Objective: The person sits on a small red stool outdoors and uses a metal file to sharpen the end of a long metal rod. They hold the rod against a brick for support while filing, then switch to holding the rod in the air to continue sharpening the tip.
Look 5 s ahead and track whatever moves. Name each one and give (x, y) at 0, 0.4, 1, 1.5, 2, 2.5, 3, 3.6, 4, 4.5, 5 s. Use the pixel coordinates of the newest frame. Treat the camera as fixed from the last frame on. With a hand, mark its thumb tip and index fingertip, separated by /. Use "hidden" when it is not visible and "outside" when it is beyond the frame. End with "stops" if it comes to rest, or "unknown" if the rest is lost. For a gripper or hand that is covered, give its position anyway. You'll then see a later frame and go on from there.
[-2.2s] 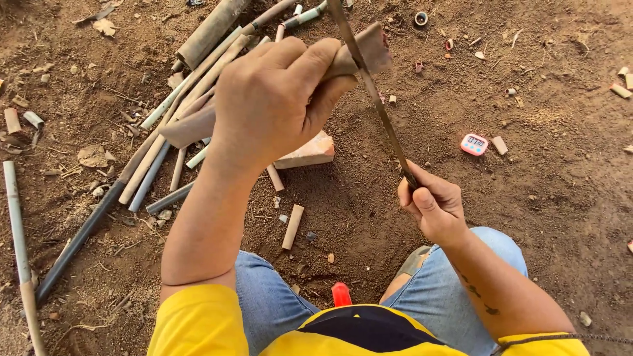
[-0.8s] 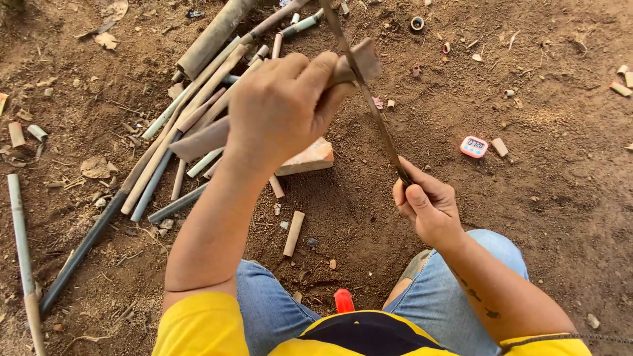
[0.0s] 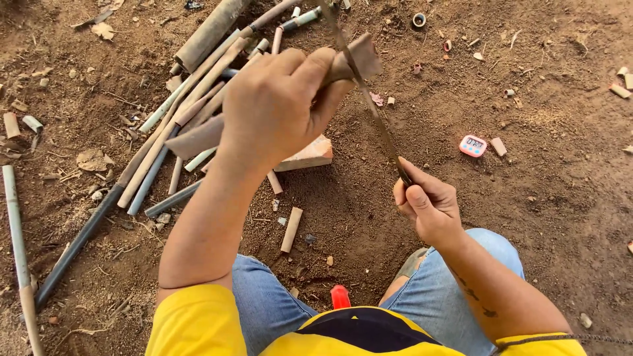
short flattened brownish pipe: (275, 101) (280, 105) (256, 94) (228, 81) (243, 82) (260, 84) (281, 102) (246, 87) (239, 82) (279, 102) (280, 94)
long thin metal saw blade: (366, 93) (363, 95) (359, 112) (344, 100) (348, 100) (356, 98) (376, 98) (343, 112) (343, 108) (379, 100) (374, 101)
left hand: (339, 73)/(322, 68) (345, 82)/(328, 67) (319, 65)/(310, 53) (284, 52)/(271, 15) (299, 54)/(279, 26) (316, 63)/(296, 23) (346, 87)/(336, 64) (298, 57)/(290, 38) (292, 56)/(280, 31) (349, 90)/(329, 63) (345, 82)/(329, 63)

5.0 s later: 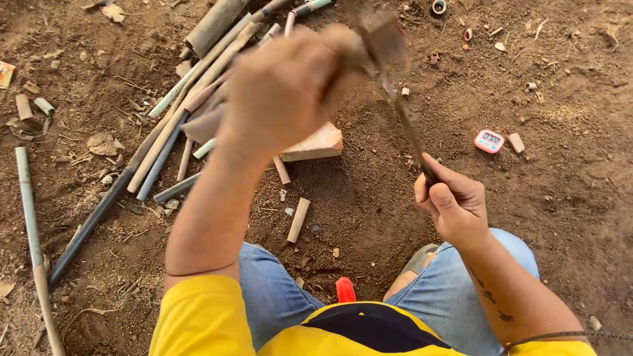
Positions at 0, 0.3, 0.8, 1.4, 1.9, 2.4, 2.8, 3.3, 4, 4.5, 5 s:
short flattened brownish pipe: (295, 84) (316, 106) (295, 92) (273, 80) (258, 34) (242, 37) (271, 66) (270, 67) (244, 67) (293, 89) (279, 80)
long thin metal saw blade: (392, 93) (402, 88) (385, 91) (369, 87) (374, 71) (359, 77) (372, 88) (363, 95) (348, 93) (384, 87) (370, 87)
left hand: (365, 73)/(348, 51) (385, 93)/(366, 78) (366, 79)/(347, 60) (335, 50)/(322, 37) outside outside (338, 39)/(326, 2) (319, 39)/outside (300, 35)/outside (364, 75)/(325, 60) (347, 61)/(326, 27)

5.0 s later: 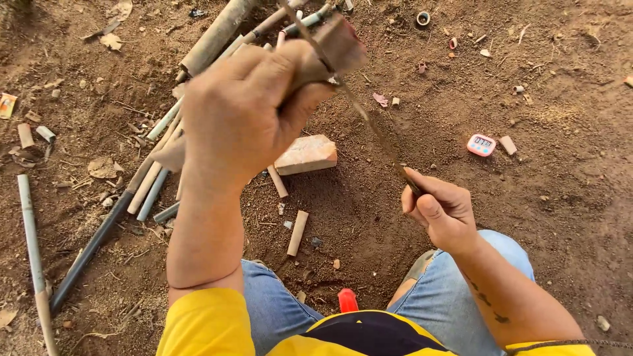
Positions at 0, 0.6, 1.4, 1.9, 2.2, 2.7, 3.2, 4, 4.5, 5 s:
short flattened brownish pipe: (259, 101) (252, 95) (257, 94) (241, 87) (268, 103) (230, 82) (265, 92) (255, 105) (228, 94) (234, 97)
long thin metal saw blade: (352, 101) (351, 103) (343, 106) (329, 93) (352, 107) (337, 94) (349, 95) (350, 100) (314, 98) (310, 92)
left hand: (321, 81)/(301, 51) (320, 71)/(304, 52) (321, 75)/(304, 61) (307, 59)/(286, 37) (346, 94)/(323, 76) (269, 41)/(264, 53) (293, 65)/(297, 57) (310, 73)/(307, 72) (272, 48)/(266, 72) (264, 54)/(268, 78)

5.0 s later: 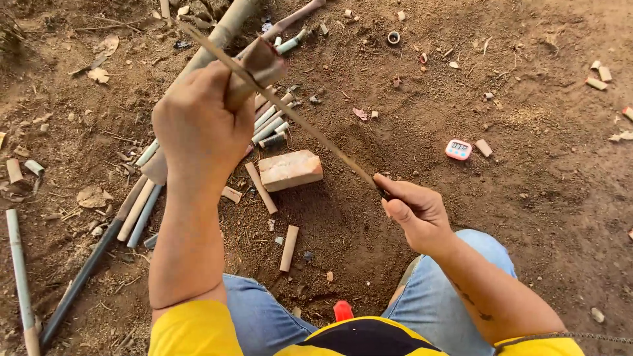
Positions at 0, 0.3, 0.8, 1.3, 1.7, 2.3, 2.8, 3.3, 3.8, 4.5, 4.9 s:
short flattened brownish pipe: (214, 117) (239, 125) (246, 125) (240, 119) (230, 119) (225, 119) (235, 118) (251, 125) (237, 125) (234, 127) (264, 133)
long thin metal saw blade: (285, 109) (292, 100) (303, 101) (298, 98) (296, 102) (297, 102) (298, 104) (300, 97) (297, 101) (298, 101) (319, 100)
left hand: (238, 77)/(244, 98) (276, 94)/(271, 109) (279, 87)/(273, 108) (276, 100)/(272, 102) (264, 101)/(261, 96) (264, 99)/(258, 100) (273, 92)/(268, 104) (286, 107)/(279, 110) (279, 107)/(271, 111) (277, 103)/(266, 110) (309, 118)/(298, 120)
right hand: (391, 204)/(378, 178) (389, 202)/(378, 174) (394, 207)/(382, 177) (388, 197)/(372, 174) (386, 193)/(371, 172) (388, 193)/(373, 172) (388, 195)/(374, 172) (386, 193)/(371, 172) (382, 192)/(370, 170) (382, 194)/(369, 170) (388, 188)/(373, 167)

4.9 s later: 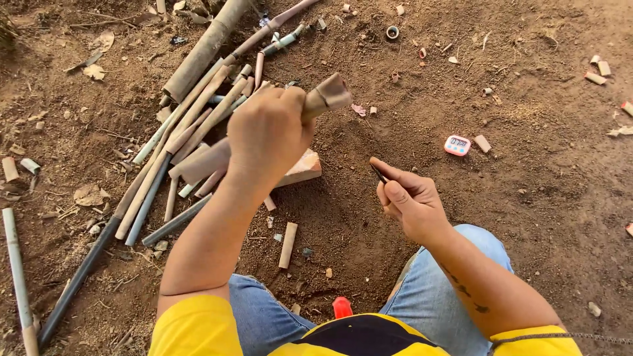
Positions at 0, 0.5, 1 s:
short flattened brownish pipe: (261, 129) (245, 124) (247, 120)
long thin metal saw blade: (316, 95) (306, 100) (303, 98)
left hand: (306, 113)/(296, 115) (289, 112)/(281, 109) (287, 103)/(276, 111)

